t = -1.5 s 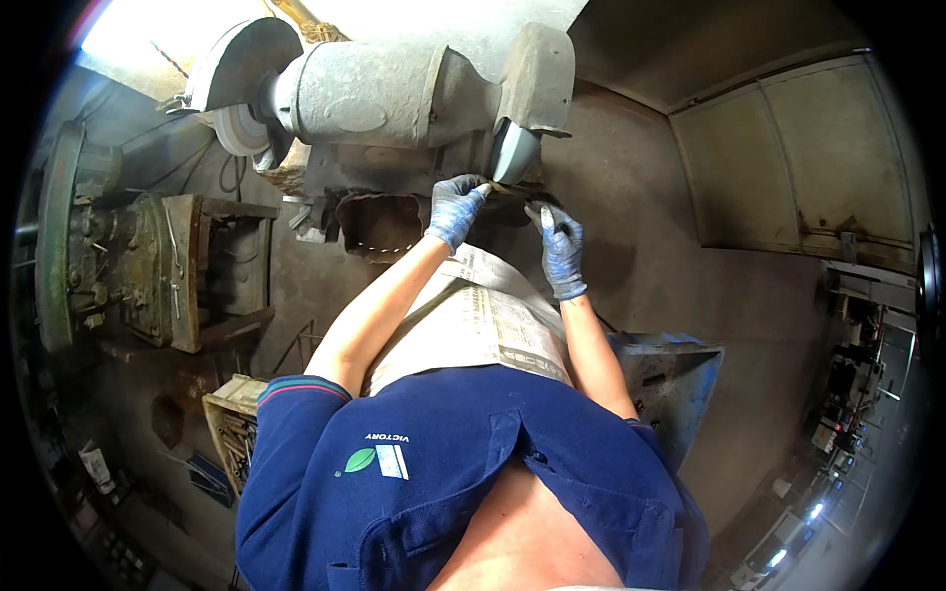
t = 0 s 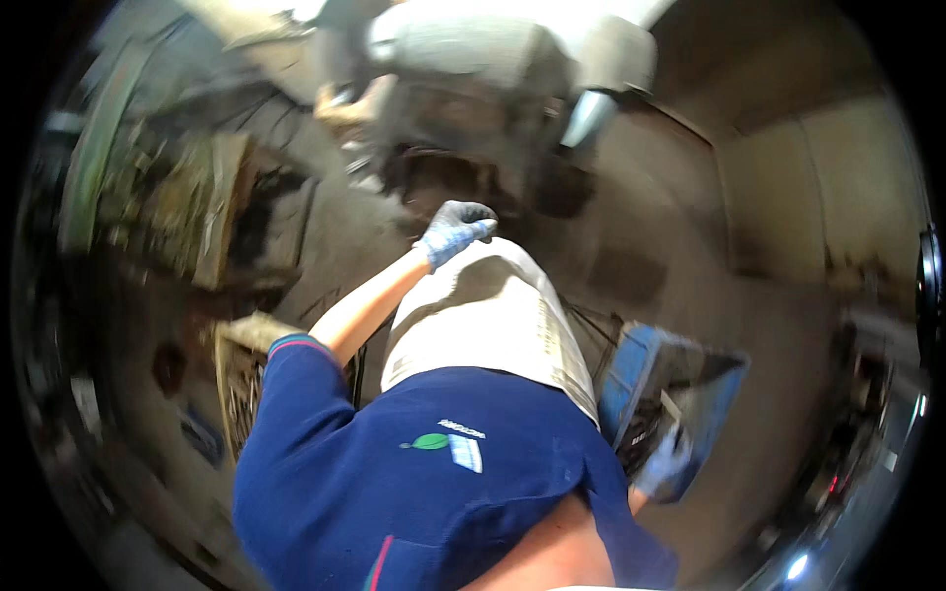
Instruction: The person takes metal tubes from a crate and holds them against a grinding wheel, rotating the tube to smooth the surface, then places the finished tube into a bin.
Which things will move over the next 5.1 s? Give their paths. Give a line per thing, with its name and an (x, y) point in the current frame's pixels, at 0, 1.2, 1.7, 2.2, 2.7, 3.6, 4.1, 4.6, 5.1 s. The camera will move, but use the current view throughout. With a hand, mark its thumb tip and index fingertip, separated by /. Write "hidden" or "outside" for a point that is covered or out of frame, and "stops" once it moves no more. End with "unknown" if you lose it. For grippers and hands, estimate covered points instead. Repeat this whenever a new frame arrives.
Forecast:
rusty metal tube: hidden hidden hidden (363, 245) (531, 234) (569, 204) (578, 178) (575, 161) (557, 158)
left hand: (494, 223)/(496, 221) (255, 332)/(248, 332) (243, 337)/(236, 331) (332, 255)/(342, 242) (503, 227)/(517, 215) (524, 200)/(530, 196) (546, 176)/(550, 169) (553, 159)/(556, 155) (539, 154)/(541, 152)
right hand: (675, 419)/(678, 418) (614, 259)/(615, 248) (597, 276)/(596, 262) (522, 288)/(516, 261) (550, 275)/(555, 252) (583, 239)/(585, 223) (594, 207)/(596, 194) (590, 190)/(593, 175) (579, 184)/(579, 175)

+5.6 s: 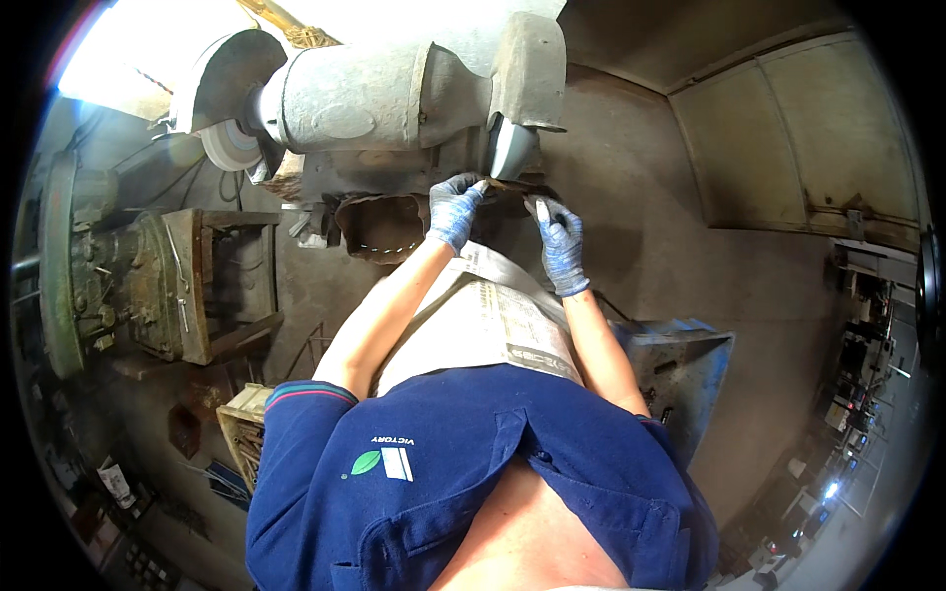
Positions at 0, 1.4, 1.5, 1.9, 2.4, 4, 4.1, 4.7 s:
rusty metal tube: (510, 186) (505, 221) (507, 220) (512, 210) (519, 189) (477, 182) (478, 186) (490, 249)
left hand: (486, 183)/(488, 180) (472, 213)/(475, 206) (476, 216)/(480, 207) (477, 209)/(479, 202) (495, 189)/(499, 184) (450, 185)/(452, 180) (450, 189)/(452, 183) (448, 248)/(453, 232)
right hand: (535, 205)/(530, 200) (533, 279)/(530, 247) (555, 265)/(538, 238) (527, 252)/(535, 227) (550, 209)/(544, 200) (509, 209)/(501, 197) (511, 214)/(502, 200) (498, 323)/(516, 272)

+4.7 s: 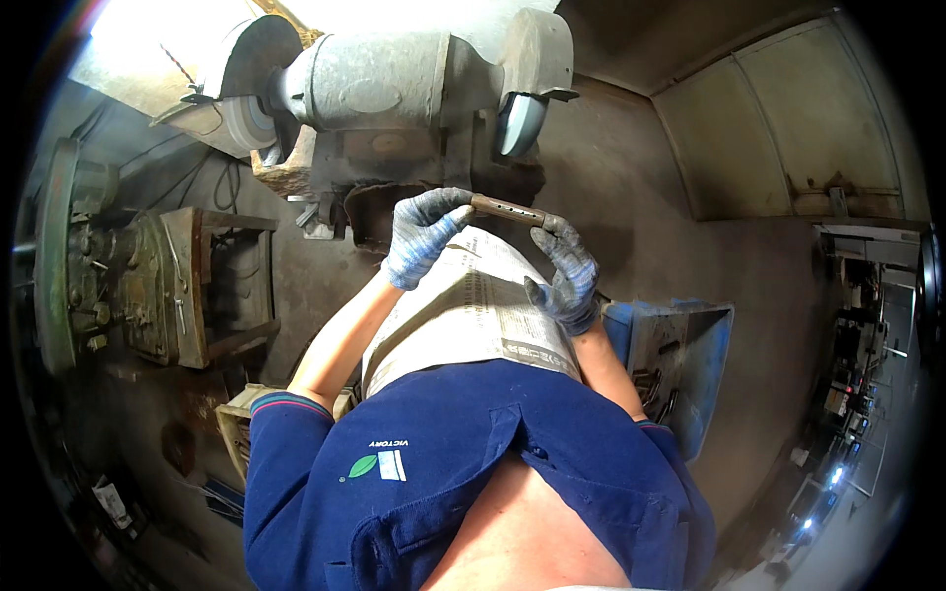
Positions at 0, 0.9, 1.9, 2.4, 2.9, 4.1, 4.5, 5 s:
rusty metal tube: (508, 211) (659, 385) hidden hidden hidden hidden hidden hidden
rusty metal tube: hidden hidden hidden hidden (321, 327) (505, 239) (503, 219) (511, 201)
left hand: (468, 213)/(471, 199) (418, 237)/(420, 230) (277, 450)/(271, 448) (277, 440)/(275, 443) (288, 319)/(298, 317) (474, 232)/(484, 233) (460, 205)/(470, 204) (479, 198)/(483, 191)
right hand: (521, 279)/(534, 231) (651, 388)/(662, 392) (488, 252)/(484, 245) (497, 256)/(493, 251) (425, 313)/(403, 298) (513, 279)/(522, 251) (532, 251)/(525, 233) (531, 235)/(532, 217)

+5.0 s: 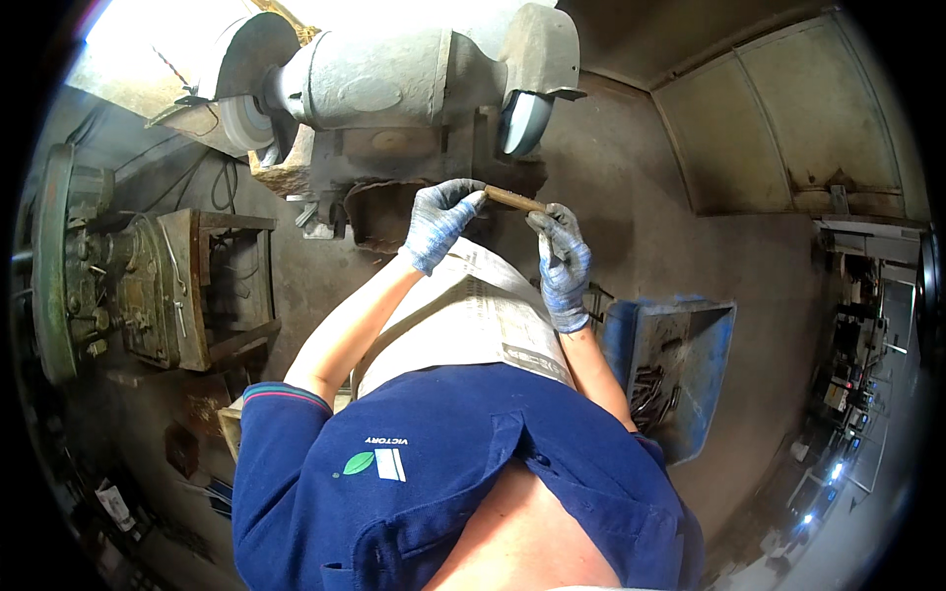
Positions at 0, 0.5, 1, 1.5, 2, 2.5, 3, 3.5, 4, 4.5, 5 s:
rusty metal tube: (514, 199) (523, 169) (499, 164) (512, 166) (482, 159) (504, 200) (510, 176) (516, 164) (484, 159) (512, 190) (516, 172)
left hand: (482, 197)/(486, 190) (498, 169)/(502, 164) (479, 164)/(481, 161) (494, 163)/(496, 161) (460, 158)/(464, 158) (462, 200)/(468, 194) (480, 174)/(484, 174) (493, 158)/(497, 161) (460, 157)/(464, 158) (480, 172)/(480, 179) (488, 174)/(488, 170)
right hand: (535, 234)/(535, 216) (547, 193)/(544, 182) (527, 183)/(524, 176) (544, 183)/(535, 179) (517, 175)/(506, 171) (525, 256)/(533, 217) (537, 212)/(533, 189) (540, 181)/(536, 175) (511, 181)/(507, 168) (526, 251)/(534, 207) (537, 205)/(539, 185)

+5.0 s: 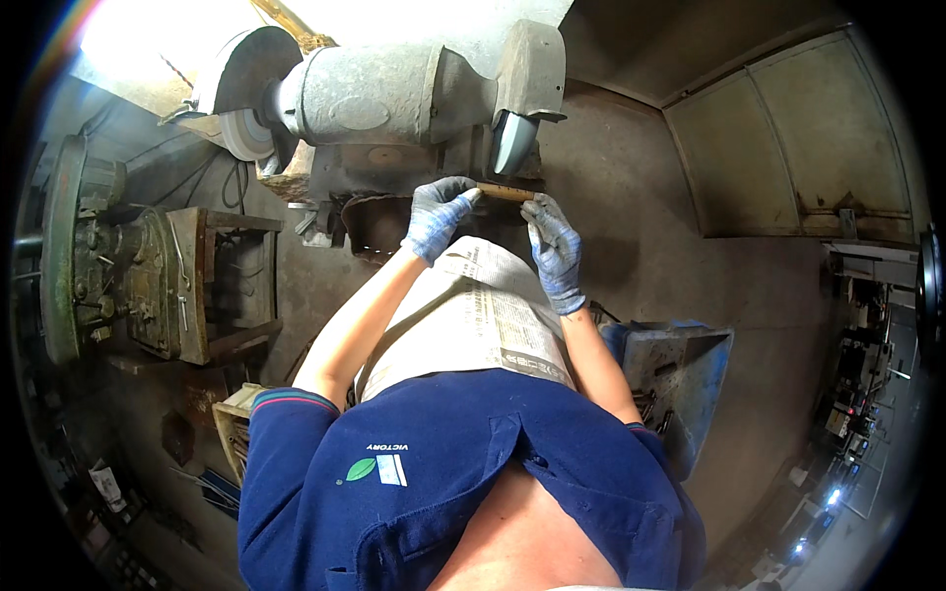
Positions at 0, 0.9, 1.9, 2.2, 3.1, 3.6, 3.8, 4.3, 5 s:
rusty metal tube: (506, 192) (501, 183) (526, 242) (567, 281) hidden hidden hidden hidden hidden
left hand: (478, 193)/(479, 188) (480, 181)/(484, 182) (489, 243)/(490, 230) (408, 229)/(409, 218) (248, 349)/(248, 346) (251, 424)/(246, 422) (241, 411)/(236, 411) (239, 400)/(239, 408) (265, 348)/(270, 294)
right hand: (526, 226)/(528, 206) (529, 201)/(524, 194) (535, 295)/(549, 263) (561, 312)/(577, 302) (539, 270)/(534, 254) (491, 277)/(484, 265) (495, 278)/(488, 268) (522, 280)/(516, 270) (414, 320)/(393, 297)

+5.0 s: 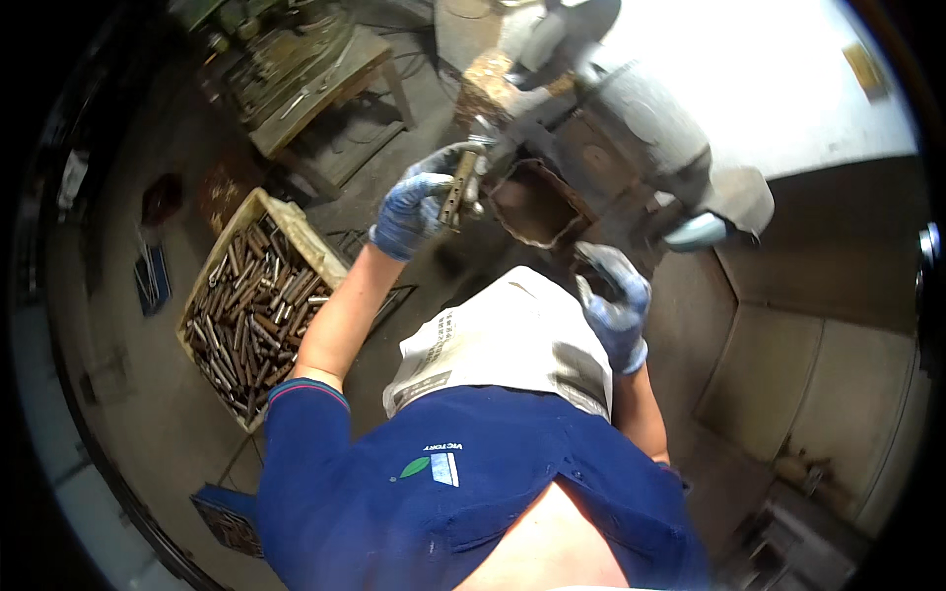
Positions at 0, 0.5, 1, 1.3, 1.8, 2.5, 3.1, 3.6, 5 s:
rusty metal tube: (458, 188) (597, 230) (639, 263) (643, 271) (647, 267) (657, 256) (652, 249) (647, 243) (660, 264)
left hand: (448, 178)/(481, 151) (596, 213)/(591, 194) (629, 256)/(621, 239) (637, 263)/(628, 252) (630, 246)/(631, 240) (644, 242)/(647, 240) (642, 239)/(644, 239) (633, 229)/(633, 232) (636, 244)/(639, 241)
right hand: (577, 279)/(586, 250) (579, 315)/(601, 283) (626, 301)/(650, 287) (636, 296)/(650, 286) (653, 302)/(656, 290) (658, 288)/(660, 277) (663, 279)/(661, 272) (659, 274)/(653, 265) (654, 306)/(669, 291)

